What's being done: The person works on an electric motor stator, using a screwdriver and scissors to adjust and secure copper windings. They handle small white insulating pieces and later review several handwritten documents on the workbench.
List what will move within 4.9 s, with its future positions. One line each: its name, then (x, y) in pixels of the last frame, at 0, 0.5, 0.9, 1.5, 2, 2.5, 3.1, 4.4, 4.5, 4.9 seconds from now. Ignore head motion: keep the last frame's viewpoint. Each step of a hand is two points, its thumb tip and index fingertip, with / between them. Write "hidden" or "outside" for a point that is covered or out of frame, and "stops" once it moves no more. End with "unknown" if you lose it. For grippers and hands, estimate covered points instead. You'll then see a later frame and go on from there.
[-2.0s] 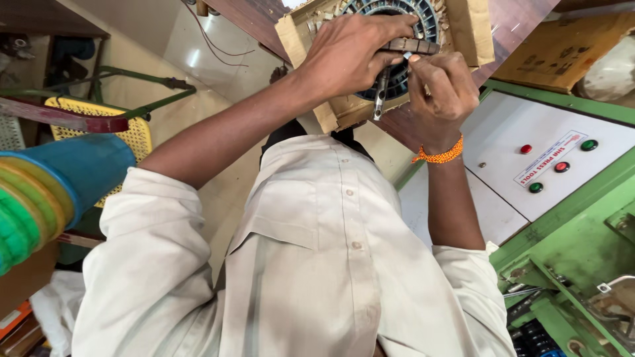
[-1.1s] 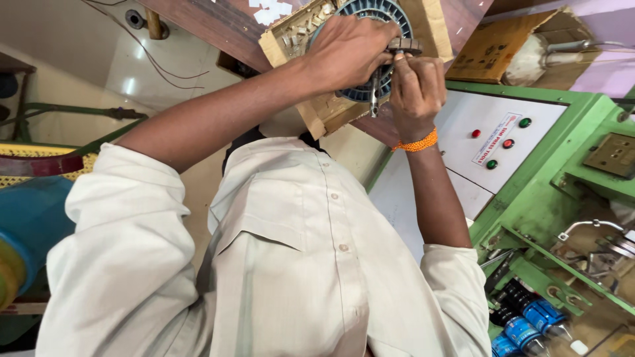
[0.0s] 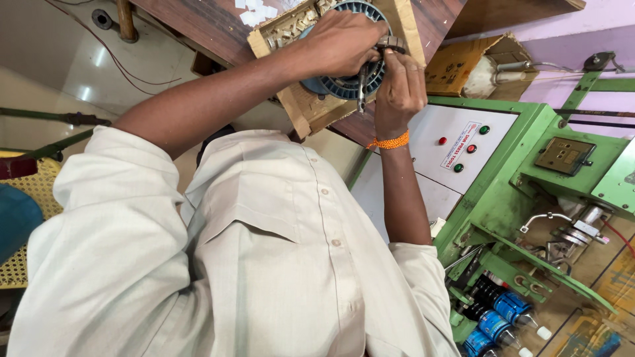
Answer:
copper-wound motor stator with shaft: (381, 44) (364, 52) (357, 47) (352, 56) (350, 54) (353, 56) (354, 42) (356, 19) stops
left hand: (373, 55)/(373, 34) (353, 62)/(372, 43) (354, 68)/(362, 25) (351, 68)/(340, 41) (340, 71)/(345, 42) (343, 71)/(343, 47) (349, 54)/(353, 30) outside outside outside/(185, 4)
right hand: (394, 58)/(390, 49) (366, 61)/(395, 51) (355, 62)/(370, 37) (351, 68)/(360, 49) (345, 69)/(364, 51) (352, 68)/(364, 55) (369, 75)/(375, 54) (388, 128)/(389, 112) (387, 140)/(389, 122) (382, 147)/(378, 130)

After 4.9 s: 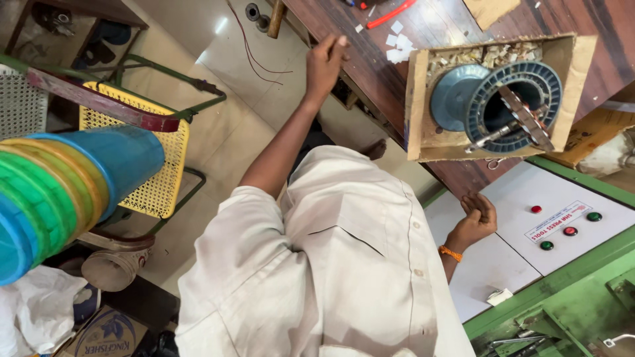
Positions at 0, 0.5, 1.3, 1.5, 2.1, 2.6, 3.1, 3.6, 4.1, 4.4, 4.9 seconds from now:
copper-wound motor stator with shaft: (525, 118) (525, 118) (525, 118) (525, 118) (525, 118) (525, 118) (513, 112) (517, 116) stops
green-handled screwdriver: hidden hidden (567, 97) (567, 97) (590, 120) (610, 140) (569, 176) (555, 171) (562, 157) (548, 170) (552, 166)
left hand: (344, 31)/(350, 40) (347, 47)/(349, 58) (352, 114)/(346, 125) (331, 116)/(328, 129) (364, 142)/(359, 141) (448, 128)/(451, 117) (485, 123)/(513, 95) (491, 122)/(523, 104) (497, 126)/(529, 102) (499, 123)/(522, 104) (502, 127)/(518, 108)
right hand: (476, 210)/(478, 193) (488, 224)/(487, 216) (547, 115)/(551, 104) (549, 144)/(547, 139) unknown

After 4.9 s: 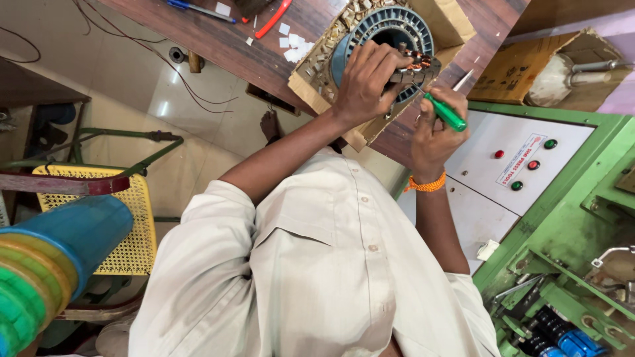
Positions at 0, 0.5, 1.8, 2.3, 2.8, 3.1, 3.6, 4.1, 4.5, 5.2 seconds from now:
copper-wound motor stator with shaft: (408, 70) (407, 69) (413, 68) (405, 60) (405, 62) (407, 61) (411, 64) (410, 67) (407, 61) (403, 59)
green-handled screwdriver: (439, 106) (470, 86) (523, 91) (450, 101) (434, 88) (439, 99) (466, 101) (429, 110) (472, 118) (390, 120)
steel scissors: (449, 94) (449, 94) (449, 94) (449, 94) (449, 94) (449, 94) (449, 94) (449, 94) (449, 94) (439, 107)
left hand: (404, 83)/(406, 62) (397, 87)/(408, 52) (403, 74)/(427, 54) (393, 73)/(414, 48) (399, 71)/(416, 48) (405, 71)/(420, 50) (400, 74)/(416, 52) (388, 74)/(416, 54) (376, 72)/(378, 32) (289, 51)/(274, 20)
right hand: (424, 98)/(434, 91) (457, 85)/(470, 78) (527, 87)/(526, 74) (443, 95)/(448, 88) (421, 80)/(428, 74) (425, 89)/(433, 81) (459, 95)/(464, 88) (415, 99)/(426, 95) (457, 111)/(458, 104) (426, 109)/(429, 108)

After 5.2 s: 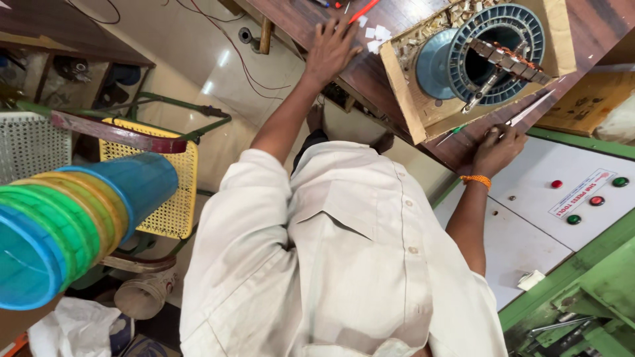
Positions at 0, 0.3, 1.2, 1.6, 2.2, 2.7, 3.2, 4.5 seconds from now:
steel scissors: (513, 122) (503, 135) (540, 192) (471, 117) (477, 105) (497, 104) (523, 107) (506, 109)
small white insulating paper square: hidden hidden (374, 18) (481, 71) (479, 70) (500, 69) (516, 37) (511, 72)
left hand: (370, 42)/(363, 9) (340, 85)/(335, 58) (371, 20)/(374, 10) (479, 65)/(482, 64) (479, 62)/(477, 64) (501, 59)/(500, 62) (507, 37)/(503, 35) (515, 61)/(512, 62)
right hand: (497, 123)/(501, 121) (490, 139)/(497, 140) (500, 188)/(506, 184) (432, 171)/(425, 138) (438, 161)/(434, 136) (450, 163)/(446, 133) (461, 156)/(460, 136) (451, 165)/(450, 146)

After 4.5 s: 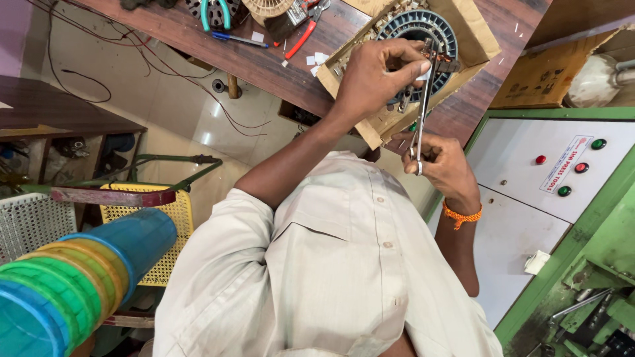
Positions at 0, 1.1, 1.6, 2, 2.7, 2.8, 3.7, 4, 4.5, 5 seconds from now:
steel scissors: (424, 109) (452, 107) stops
small white insulating paper square: (424, 74) (382, 108) (392, 127) (407, 120) (418, 108) (421, 105) (407, 113) (408, 109) (410, 112) (402, 124)
left hand: (423, 65)/(423, 66) (376, 106)/(369, 103) (387, 125)/(385, 122) (401, 119)/(402, 119) (414, 110)/(412, 102) (415, 111)/(416, 101) (401, 112)/(399, 112) (403, 108)/(397, 108) (404, 113)/(403, 106) (397, 132)/(403, 119)
right hand: (400, 169)/(399, 151) (455, 128)/(452, 116) (398, 128)/(402, 121) (412, 124)/(417, 119) (424, 112)/(425, 104) (426, 105)/(430, 95) (411, 120)/(418, 117) (412, 115)/(417, 106) (409, 114)/(416, 108) (406, 121)/(406, 123)

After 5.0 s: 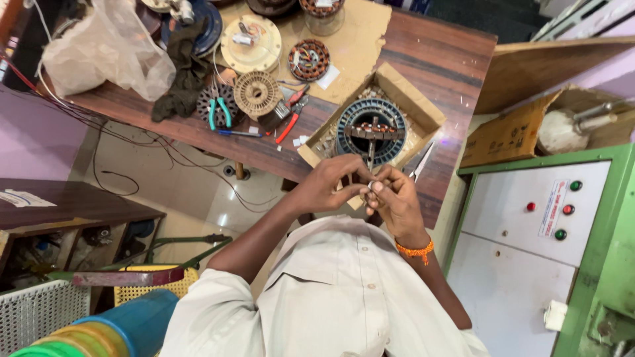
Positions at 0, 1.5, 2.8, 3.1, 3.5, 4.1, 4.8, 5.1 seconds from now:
copper-wound motor stator with shaft: (374, 132) (374, 127) (374, 127) (371, 126) (373, 129) (380, 128) (381, 130) (376, 150)
small white insulating paper square: (371, 184) (391, 130) (383, 127) (387, 130) (381, 131) (385, 131) (385, 136) hidden
left hand: (365, 190)/(368, 179) (375, 138)/(380, 113) (377, 134)/(384, 115) (379, 132)/(387, 116) (377, 138)/(379, 125) (381, 137)/(378, 126) (380, 143)/(386, 126) (374, 168)/(380, 138)
right hand: (376, 182)/(377, 184) (397, 132)/(398, 128) (392, 131)/(391, 127) (392, 132)/(393, 130) (390, 135)/(391, 131) (390, 137)/(387, 133) (392, 142)/(389, 138) (380, 159)/(397, 145)

